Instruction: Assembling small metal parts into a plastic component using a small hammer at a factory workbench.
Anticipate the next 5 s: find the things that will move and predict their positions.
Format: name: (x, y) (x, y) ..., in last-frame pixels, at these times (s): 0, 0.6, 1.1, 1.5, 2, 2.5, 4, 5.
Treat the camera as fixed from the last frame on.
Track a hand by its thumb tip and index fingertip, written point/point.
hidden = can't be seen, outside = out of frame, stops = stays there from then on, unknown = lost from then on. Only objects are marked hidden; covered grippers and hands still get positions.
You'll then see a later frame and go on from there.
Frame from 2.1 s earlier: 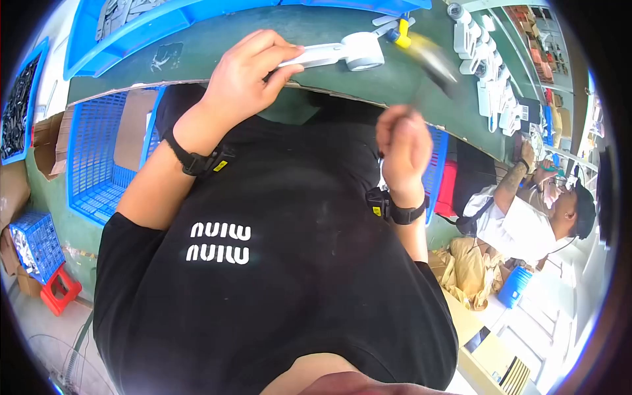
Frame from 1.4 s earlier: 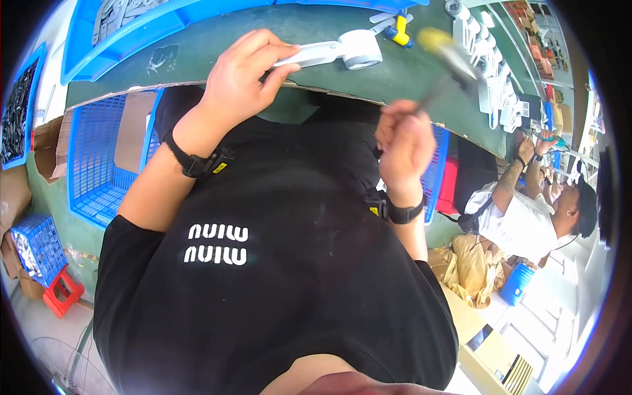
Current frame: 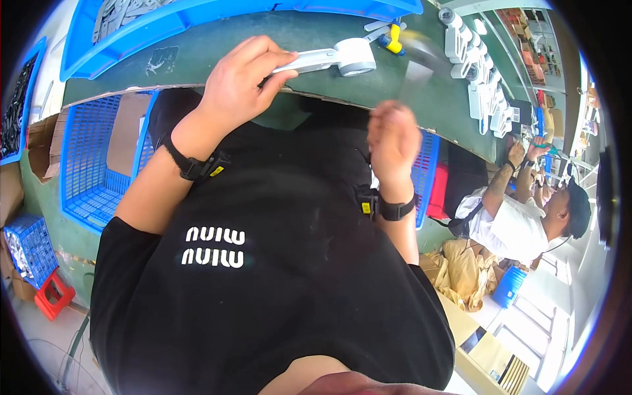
small hammer with yellow and black head: (412, 81) (436, 90) (361, 82) (344, 82) (398, 99) (313, 86) (459, 76) (413, 65)
white plastic handheld fan body: (332, 58) (332, 59) (327, 59) (324, 61) (329, 59) (329, 58) (112, 164) hidden
white plastic handheld fan body: hidden hidden hidden hidden hidden hidden (462, 58) (311, 50)
left hand: (290, 74)/(293, 58) (293, 73)/(295, 59) (288, 72)/(288, 55) (291, 72)/(284, 46) (292, 72)/(283, 45) (293, 74)/(279, 34) (107, 165)/(114, 172) (34, 138)/(39, 132)
right hand: (389, 108)/(371, 117) (398, 114)/(376, 124) (371, 114)/(367, 125) (355, 110)/(354, 120) (372, 123)/(361, 135) (334, 114)/(333, 122) (451, 75)/(460, 70) (366, 89)/(365, 67)

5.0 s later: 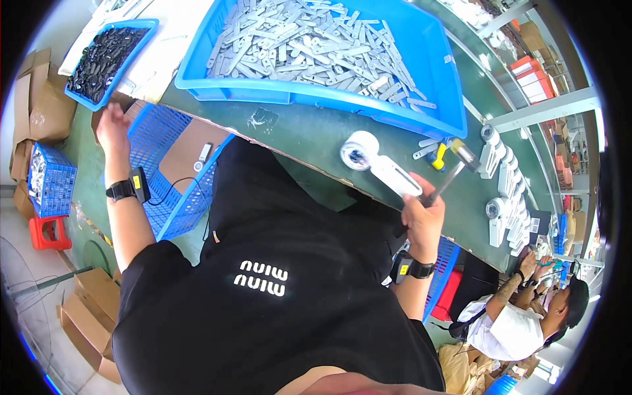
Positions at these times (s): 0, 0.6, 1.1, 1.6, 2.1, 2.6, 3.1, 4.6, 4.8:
small hammer with yellow and black head: (446, 180) (445, 170) (450, 177) (449, 173) (449, 176) (440, 165) (435, 160) (414, 150) (413, 151)
white plastic handheld fan body: (378, 165) (374, 166) (374, 166) (374, 166) (374, 166) (373, 167) (371, 166) (386, 176) (387, 177)
flat gray strip: hidden hidden hidden (236, 23) (396, 174) (383, 164) (382, 164) (386, 168) (387, 169)
left hand: (109, 107)/(117, 105) (253, 54)/(261, 51) (254, 60)/(259, 54) (235, 22)/(237, 18) (364, 163)/(366, 162) (366, 166)/(376, 148) (370, 168)/(371, 156) (372, 172)/(374, 164) (374, 172)/(381, 165)
right hand: (406, 194)/(410, 175) (408, 188)/(412, 162) (414, 185)/(414, 169) (415, 181)/(414, 164) (413, 181)/(411, 164) (407, 173)/(403, 172) (403, 171)/(402, 171) (394, 171)/(389, 169) (393, 171)/(390, 169)

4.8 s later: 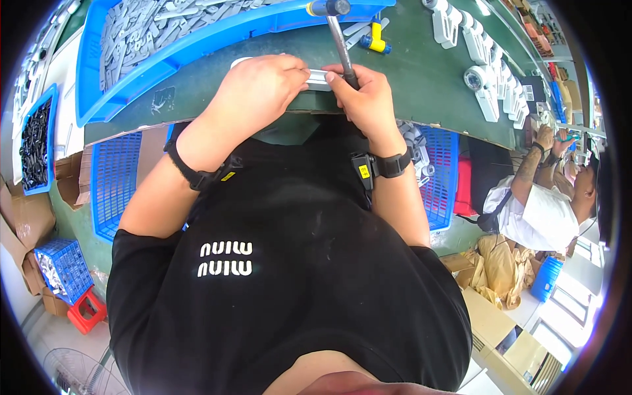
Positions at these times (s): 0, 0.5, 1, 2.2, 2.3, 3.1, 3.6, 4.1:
small hammer with yellow and black head: (340, 43) (382, 62) (420, 106) (380, 90) (390, 86) (429, 80) (350, 81) (417, 68)
white plastic handheld fan body: (310, 83) (304, 80) (302, 79) (304, 65) stops
flat gray strip: (317, 76) (323, 78) (323, 76) (296, 65) stops
left hand: (301, 85)/(305, 74) (298, 81)/(299, 79) (298, 78)/(297, 79) (280, 83)/(283, 63) (281, 83)/(284, 64) (284, 79)/(288, 65) stops
right hand: (326, 75)/(324, 75) (366, 96)/(363, 78) (383, 144)/(377, 143) (370, 131)/(364, 120) (376, 128)/(368, 117) (380, 119)/(372, 107) (364, 113)/(363, 115) (382, 111)/(376, 120)

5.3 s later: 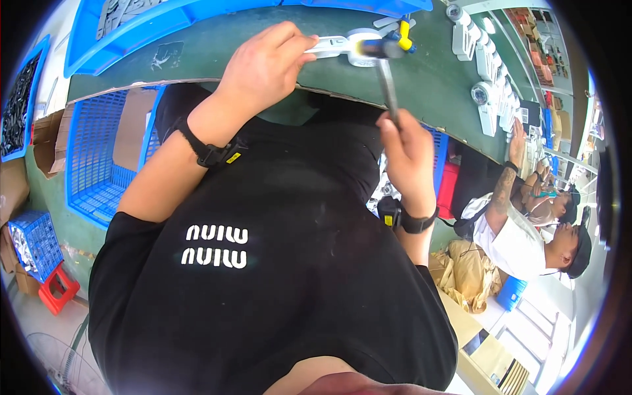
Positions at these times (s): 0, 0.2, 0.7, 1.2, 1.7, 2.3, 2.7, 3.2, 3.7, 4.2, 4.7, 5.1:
small hammer with yellow and black head: (386, 80) (433, 76) (367, 63) (462, 77) (378, 76) (434, 83) (357, 66) (338, 73) (420, 85) (428, 66) (411, 61) (418, 58)
white plastic handheld fan body: (345, 46) (346, 46) (341, 46) (349, 49) (350, 49) (348, 49) (340, 51) (346, 49) (348, 50) (339, 48) (282, 29) (340, 68)
flat gray strip: (325, 43) (325, 43) (312, 44) (330, 44) (332, 44) (318, 44) (309, 46) (294, 48) (317, 47) (312, 45) hidden hidden
left hand: (309, 56)/(313, 43) (312, 56)/(315, 42) (311, 55)/(312, 23) (312, 56)/(323, 41) (310, 56)/(320, 41) (313, 58)/(315, 35) (308, 57)/(299, 14) (308, 56)/(301, 12) (316, 60)/(309, 23) (305, 58)/(302, 36) (267, 16)/outside (330, 73)/(349, 57)
right hand: (388, 119)/(386, 121) (391, 107)/(390, 112) (372, 105)/(375, 106) (417, 103)/(407, 109) (373, 108)/(368, 116) (388, 103)/(386, 106) (362, 107)/(361, 107) (342, 113)/(345, 108) (379, 109)/(377, 104) (408, 89)/(397, 93) (396, 82)/(387, 92) (402, 79)/(393, 90)

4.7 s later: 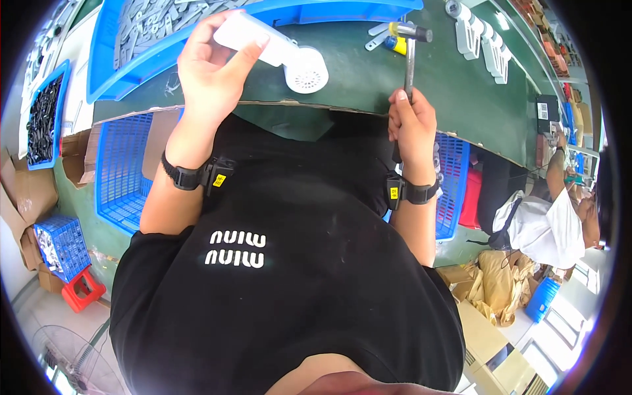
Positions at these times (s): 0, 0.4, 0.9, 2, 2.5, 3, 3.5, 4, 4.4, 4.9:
small hammer with yellow and black head: (410, 65) (416, 61) (419, 68) (410, 51) (390, 41) (379, 39) (365, 49) (364, 50) (370, 61) (395, 115)
white plastic handheld fan body: (278, 50) (339, 81) (324, 80) (324, 80) (328, 81) (327, 81) (327, 81) (345, 83) stops
flat gray strip: hidden hidden hidden (358, 75) (335, 70) (334, 72) (334, 73) (347, 76) stops
left hand: (257, 41)/(243, 15) (326, 87)/(342, 70) (280, 19)/(286, 3) (325, 71)/(330, 63) (320, 77)/(325, 55) (322, 76)/(310, 69) (323, 75)/(312, 70) (325, 82)/(339, 71) (329, 83)/(338, 73) (325, 81)/(334, 75)
right hand: (397, 89)/(390, 100) (403, 85)/(396, 97) (402, 89)/(398, 98) (382, 81)/(374, 77) (361, 70)/(360, 77) (355, 72)/(360, 79) (354, 76)/(360, 78) (355, 77)/(360, 79) (367, 93)/(371, 84) (390, 144)/(387, 141)

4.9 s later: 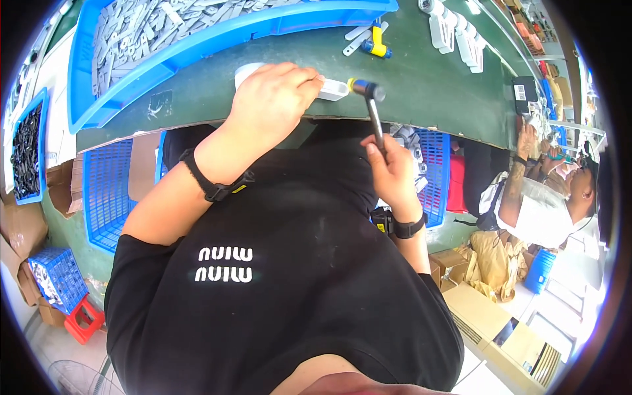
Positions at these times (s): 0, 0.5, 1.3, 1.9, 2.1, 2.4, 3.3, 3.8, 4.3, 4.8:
small hammer with yellow and black head: (375, 118) (414, 114) (427, 110) (349, 110) (424, 130) (395, 109) (441, 113) (328, 84) (366, 76) (373, 71)
white plastic handheld fan body: (324, 89) (322, 88) (311, 85) (309, 86) (315, 87) (313, 86) (295, 65) (301, 65) stops
flat gray strip: (331, 83) (332, 84) (323, 83) (311, 83) (324, 84) (322, 83) (279, 70) (279, 72) (280, 71) (274, 77)
left hand: (306, 92)/(315, 85) (310, 90)/(313, 85) (307, 89)/(318, 50) (301, 89)/(313, 47) (306, 89)/(317, 45) (302, 88)/(318, 49) (270, 86)/(271, 78) (276, 91)/(275, 80) (277, 88)/(276, 78) (276, 86)/(270, 75)
right hand: (373, 146)/(369, 144) (384, 145)/(382, 142) (382, 140)/(379, 138) (360, 138)/(359, 137) (363, 141)/(362, 137) (365, 138)/(362, 135) (371, 129)/(366, 120) (344, 118)/(348, 116) (348, 129)/(349, 128) (345, 115)/(347, 114)

